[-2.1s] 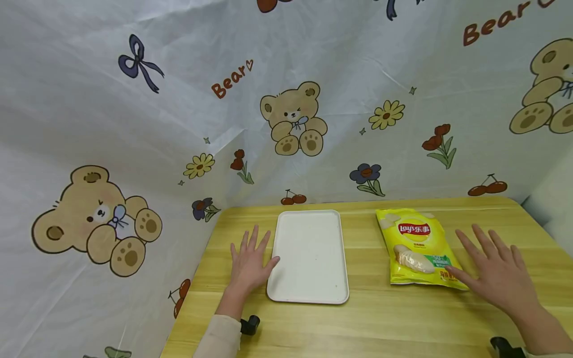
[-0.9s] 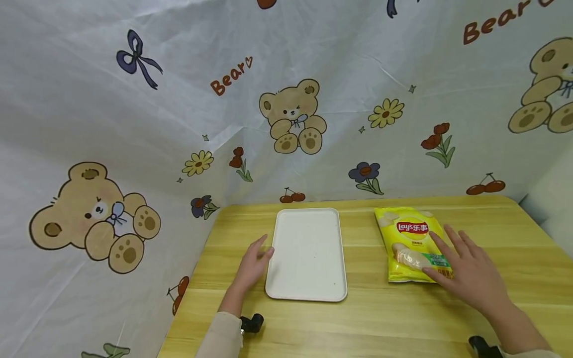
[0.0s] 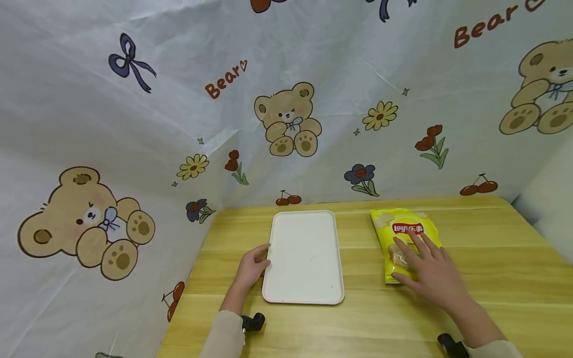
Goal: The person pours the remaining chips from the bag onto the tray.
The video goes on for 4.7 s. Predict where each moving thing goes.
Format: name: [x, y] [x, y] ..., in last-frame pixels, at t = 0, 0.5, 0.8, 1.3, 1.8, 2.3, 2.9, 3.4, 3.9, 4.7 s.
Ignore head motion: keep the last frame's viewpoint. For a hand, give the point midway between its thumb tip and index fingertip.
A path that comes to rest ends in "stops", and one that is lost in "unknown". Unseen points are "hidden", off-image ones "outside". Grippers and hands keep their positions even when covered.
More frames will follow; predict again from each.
right hand: [400, 259] [389, 263] [385, 265] [380, 267] [384, 268] [391, 269] [398, 264] [400, 264] [401, 263] [402, 259]

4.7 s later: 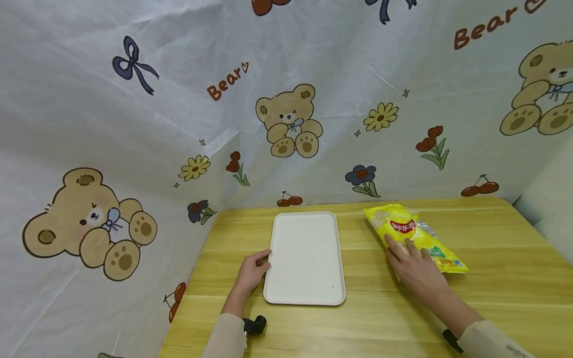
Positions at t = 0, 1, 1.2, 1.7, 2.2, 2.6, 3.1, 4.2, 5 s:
yellow Lay's chip bag: [411, 239] [399, 234] [394, 232] [378, 229] [358, 231] [347, 233] [336, 237] [321, 245] [316, 246]
right hand: [403, 260] [393, 257] [389, 256] [375, 256] [357, 260] [347, 263] [339, 267] [333, 271] [336, 268]

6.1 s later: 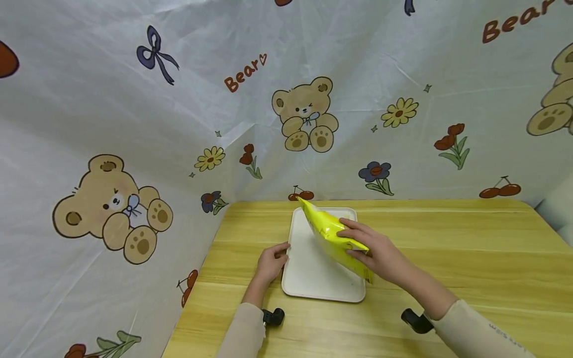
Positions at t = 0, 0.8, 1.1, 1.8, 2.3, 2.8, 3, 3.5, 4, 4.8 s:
yellow Lay's chip bag: [334, 240] [338, 237] [339, 234] [338, 236] [339, 236] [340, 232] [337, 227] [338, 230] stops
right hand: [346, 247] [346, 235] [348, 231] [345, 231] [345, 226] [341, 215] [337, 212] [335, 213] [334, 213] [335, 207]

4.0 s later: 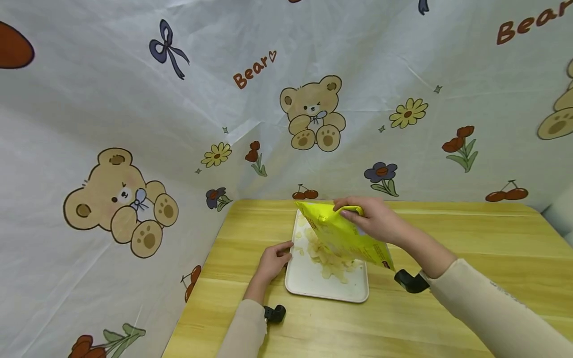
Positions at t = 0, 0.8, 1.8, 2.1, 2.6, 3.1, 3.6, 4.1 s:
yellow Lay's chip bag: [346, 233] [348, 232] [348, 231] [354, 232] [363, 230] [377, 226] [393, 225] [401, 215]
right hand: [341, 213] [342, 207] [349, 213] [354, 223] [365, 226] [380, 225] [397, 224] [412, 229]

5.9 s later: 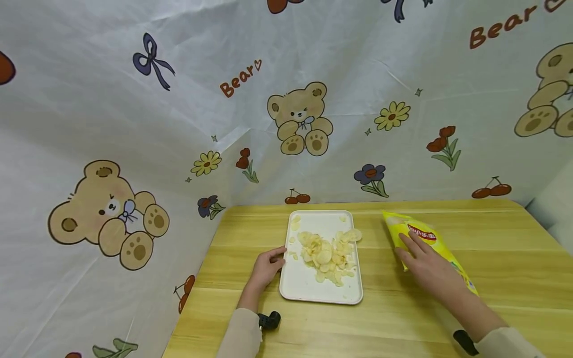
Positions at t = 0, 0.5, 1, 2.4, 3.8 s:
right hand: [409, 260] [407, 265] [400, 266] [400, 269] [413, 266]

